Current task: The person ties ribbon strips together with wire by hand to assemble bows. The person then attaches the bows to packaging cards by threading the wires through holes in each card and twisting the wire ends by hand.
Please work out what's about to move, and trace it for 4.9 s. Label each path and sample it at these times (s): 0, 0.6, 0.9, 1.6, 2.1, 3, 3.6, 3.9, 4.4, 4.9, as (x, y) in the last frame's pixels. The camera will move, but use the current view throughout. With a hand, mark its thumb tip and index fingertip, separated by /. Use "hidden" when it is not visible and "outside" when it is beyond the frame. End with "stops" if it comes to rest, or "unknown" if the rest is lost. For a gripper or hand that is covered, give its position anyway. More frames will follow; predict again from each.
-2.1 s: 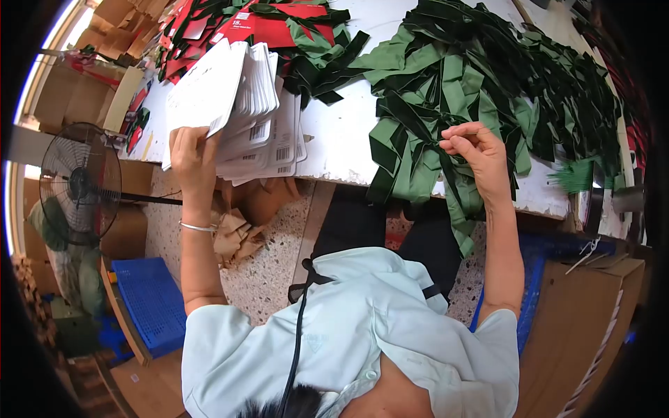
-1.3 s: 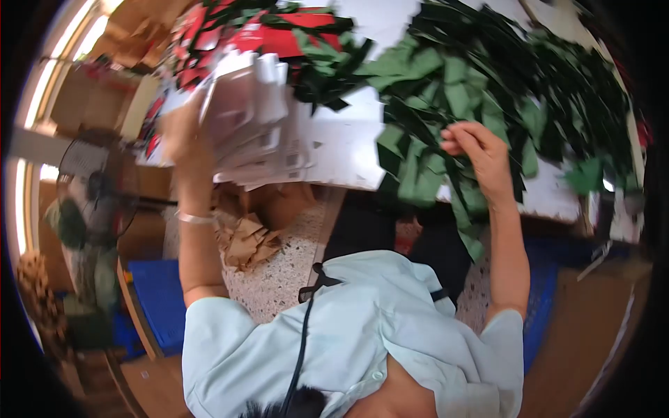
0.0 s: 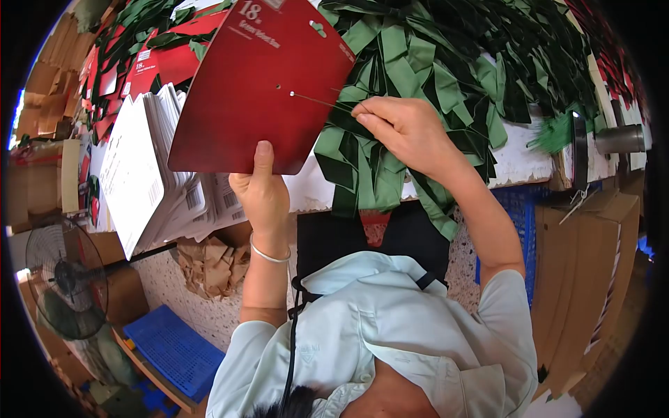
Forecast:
red and white packaging card: (261, 89) (330, 97) (404, 151) (390, 145) (396, 139) (408, 139) (410, 145) (407, 155) (394, 144) (387, 144)
thin green wire: (326, 102) (350, 103) (373, 124) (383, 117) (402, 130) (389, 148) (399, 153) (403, 155) (395, 150) hidden
left hand: (262, 143)/(262, 130) (315, 156)/(308, 142) (362, 189)/(385, 165) (379, 210)/(393, 170) (393, 148)/(394, 141) (392, 141)/(390, 151) (403, 166)/(392, 167) (397, 162)/(392, 164) (400, 170)/(401, 163) (400, 164)/(400, 152)
right hand: (363, 117)/(361, 112) (367, 118)/(367, 113) (491, 122)/(495, 108) (382, 128)/(393, 136) (413, 150)/(417, 152) (404, 170)/(395, 160) (407, 198)/(398, 191) (421, 161)/(423, 160) (406, 153)/(397, 144) (408, 158)/(396, 145)

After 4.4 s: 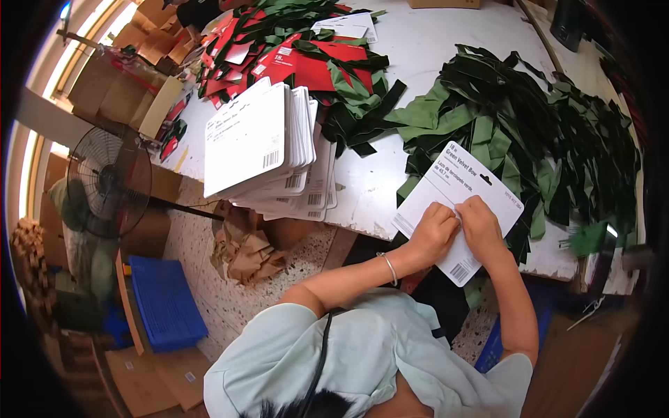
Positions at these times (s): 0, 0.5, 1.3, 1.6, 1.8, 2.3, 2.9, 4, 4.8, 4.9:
red and white packaging card: (458, 207) (453, 205) (448, 210) (449, 212) (450, 213) (448, 212) (451, 214) (450, 211) (419, 105) (400, 111)
green velvet bow: hidden hidden hidden hidden hidden hidden hidden hidden (445, 153) (428, 125)
left hand: (455, 230)/(458, 223) (457, 223)/(460, 214) (460, 215)/(460, 210) (446, 222)/(445, 218) (448, 229)/(447, 223) (446, 230)/(447, 223) (446, 228)/(446, 222) (444, 226)/(446, 222) (386, 165)/(387, 154) (371, 155)/(371, 143)
right hand: (464, 217)/(460, 208) (464, 221)/(459, 209) (464, 220)/(457, 209) (462, 214)/(462, 210) (462, 210)/(465, 212) (467, 209)/(454, 197) (468, 215)/(477, 217) (481, 189)/(490, 178) (473, 146)/(483, 107) (469, 133)/(481, 109)

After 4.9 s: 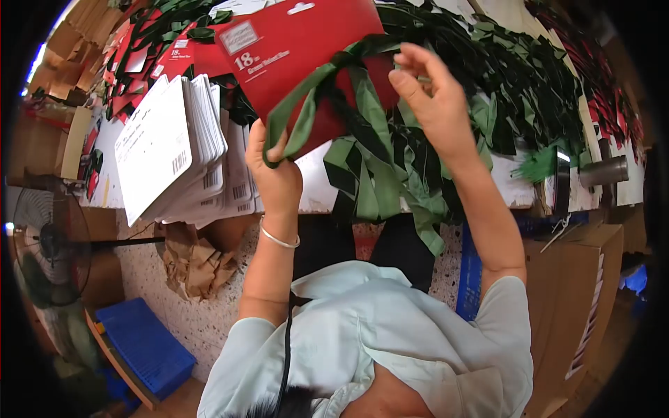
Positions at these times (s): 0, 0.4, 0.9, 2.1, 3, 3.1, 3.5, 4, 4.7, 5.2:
red and white packaging card: (308, 71) (320, 67) (243, 18) (244, 45) stops
green velvet bow: (343, 78) (326, 63) (254, 18) (241, 49) stops
green velvet bow: hidden hidden hidden (406, 147) (398, 160) (397, 159) (398, 159) (382, 159) (399, 151) (408, 167)
left hand: (284, 126)/(282, 113) (280, 107)/(272, 93) (277, 104)/(300, 101) (383, 136)/(385, 130) (387, 140)/(389, 138) (386, 141)/(386, 139) (386, 145)/(386, 141) (378, 138)/(381, 133) (378, 145)/(383, 134) (396, 148)/(406, 137)
right hand: (392, 76)/(401, 50) (379, 80)/(378, 82) (280, 14)/(281, 21) (442, 166)/(447, 154) (513, 190)/(515, 185) (512, 196)/(513, 189) (475, 195)/(483, 194) (373, 157)/(376, 151) (425, 150)/(423, 147) (418, 157)/(418, 154)

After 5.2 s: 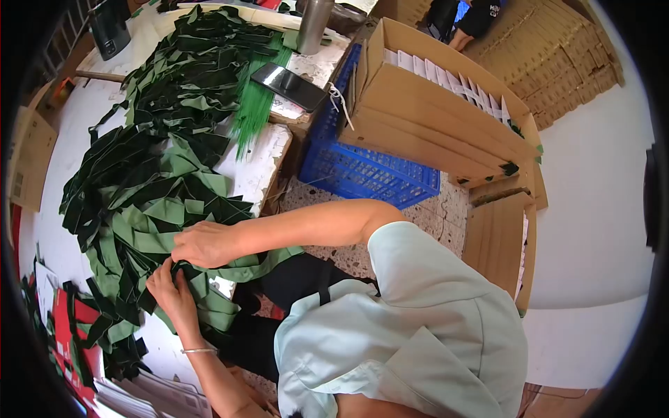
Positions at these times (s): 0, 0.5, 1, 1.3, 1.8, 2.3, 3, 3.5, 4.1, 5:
green velvet bow: (193, 272) (193, 273) (181, 267) (182, 266) (182, 269) (184, 270) (188, 281) (180, 280) (191, 275) (182, 277)
left hand: (175, 273)/(168, 260) (178, 274)/(170, 262) (178, 274)/(170, 267) (179, 274)/(172, 267) (182, 278)/(172, 269) (182, 275)/(174, 268) (174, 279)/(169, 276) (129, 309)/(131, 306) (165, 273)/(169, 269) (164, 274)/(171, 273)

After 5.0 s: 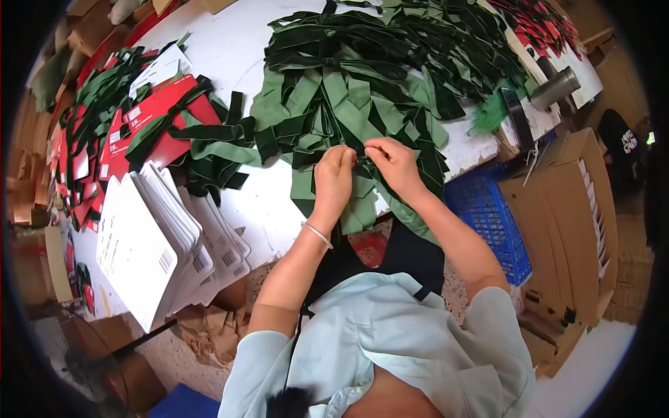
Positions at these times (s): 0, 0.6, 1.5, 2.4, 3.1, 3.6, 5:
green velvet bow: (359, 167) (367, 167) (372, 174) (367, 167) (366, 157) (370, 179) (365, 176)
thin green wire: (360, 155) hidden hidden (367, 159) hidden hidden (375, 164)
left hand: (347, 151)/(350, 156) (353, 151)/(355, 151) (357, 153)/(358, 146) (344, 158)/(340, 157) (371, 165)/(378, 156) (367, 216)/(355, 172) unknown
right hand: (368, 150)/(369, 146) (381, 150)/(381, 150) (380, 163)/(377, 160) (396, 165)/(393, 164) (367, 136)/(368, 143) (379, 135)/(371, 137) (381, 143)/(374, 143)

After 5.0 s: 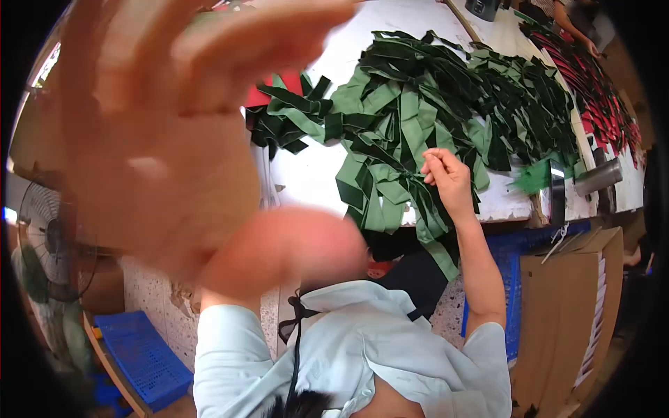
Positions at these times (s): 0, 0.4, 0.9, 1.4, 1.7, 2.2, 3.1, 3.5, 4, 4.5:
red and white packaging card: hidden (180, 155) (195, 150) (191, 150) (247, 132) (194, 140) (198, 125) (335, 145) (311, 142) (324, 131)
green velvet bow: (406, 180) (405, 178) (407, 180) (409, 181) (411, 178) (420, 178) (416, 185) (417, 182) (401, 182) (383, 181)
thin green wire: (418, 173) (421, 173) (420, 175) (420, 175) (422, 172) hidden hidden hidden hidden (359, 150)
left hand: (303, 208)/(158, 60) (209, 185)/(197, 166) (207, 190)/(210, 164) (198, 188)/(202, 158) (205, 201)/(201, 190) (214, 175)/(200, 158) (196, 165)/(187, 155) (286, 169)/(276, 163) (315, 179)/(310, 170) (320, 170)/(315, 157)
right hand: (429, 157)/(423, 156) (431, 155)/(424, 154) (433, 161)/(426, 159) (433, 165)/(424, 162) (429, 165)/(423, 163) (431, 163)/(427, 163) (427, 166)/(423, 169) (423, 163)/(419, 159) (401, 159)/(397, 155) (383, 162)/(382, 161)

